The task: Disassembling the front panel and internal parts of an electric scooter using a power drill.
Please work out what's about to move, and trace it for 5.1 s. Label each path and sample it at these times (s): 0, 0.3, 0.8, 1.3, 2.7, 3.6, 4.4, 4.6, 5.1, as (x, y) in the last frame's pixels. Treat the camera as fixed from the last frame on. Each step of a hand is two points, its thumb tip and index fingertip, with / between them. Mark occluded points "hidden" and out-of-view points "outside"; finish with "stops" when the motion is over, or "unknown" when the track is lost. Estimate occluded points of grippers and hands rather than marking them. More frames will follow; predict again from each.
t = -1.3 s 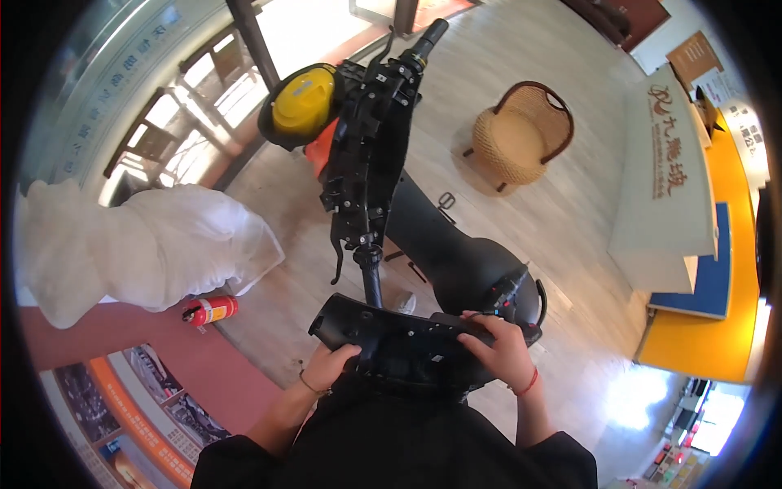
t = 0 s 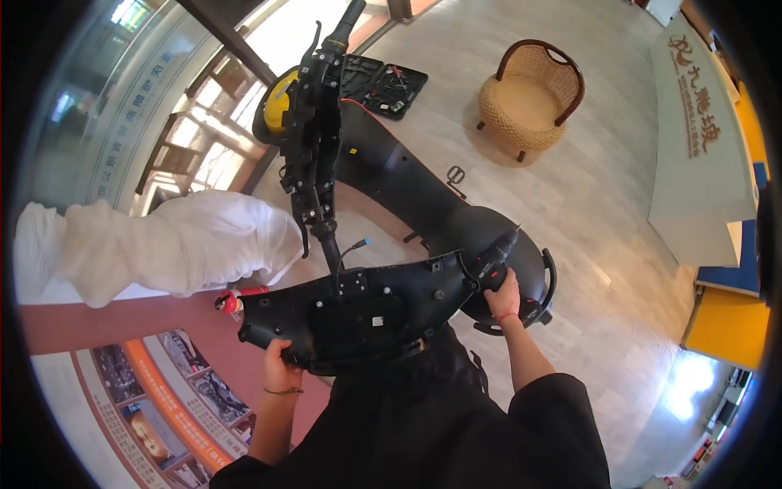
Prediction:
black plastic scooter panel: (360, 318) (381, 305) (514, 330) (598, 355) (625, 186) (500, 102) (437, 36) (431, 31) (409, 62)
black cordless power drill: (495, 263) (540, 305) (596, 447) (607, 461) (682, 172) (551, 29) outside outside (425, 26)
left hand: (285, 337)/(291, 330) (305, 328)/(311, 322) (454, 314)/(458, 313) (575, 350)/(574, 352) (623, 217)/(622, 219) (511, 151)/(508, 147) (451, 64)/(449, 64) (439, 57)/(443, 57) (407, 86)/(412, 88)
right hand: (489, 294)/(510, 270) (519, 328)/(531, 313) (579, 444)/(588, 430) (588, 463)/(592, 459) (684, 188)/(684, 185) (556, 37)/(551, 38) (439, 2)/(442, 5) outside/(430, 9) (418, 34)/(415, 40)

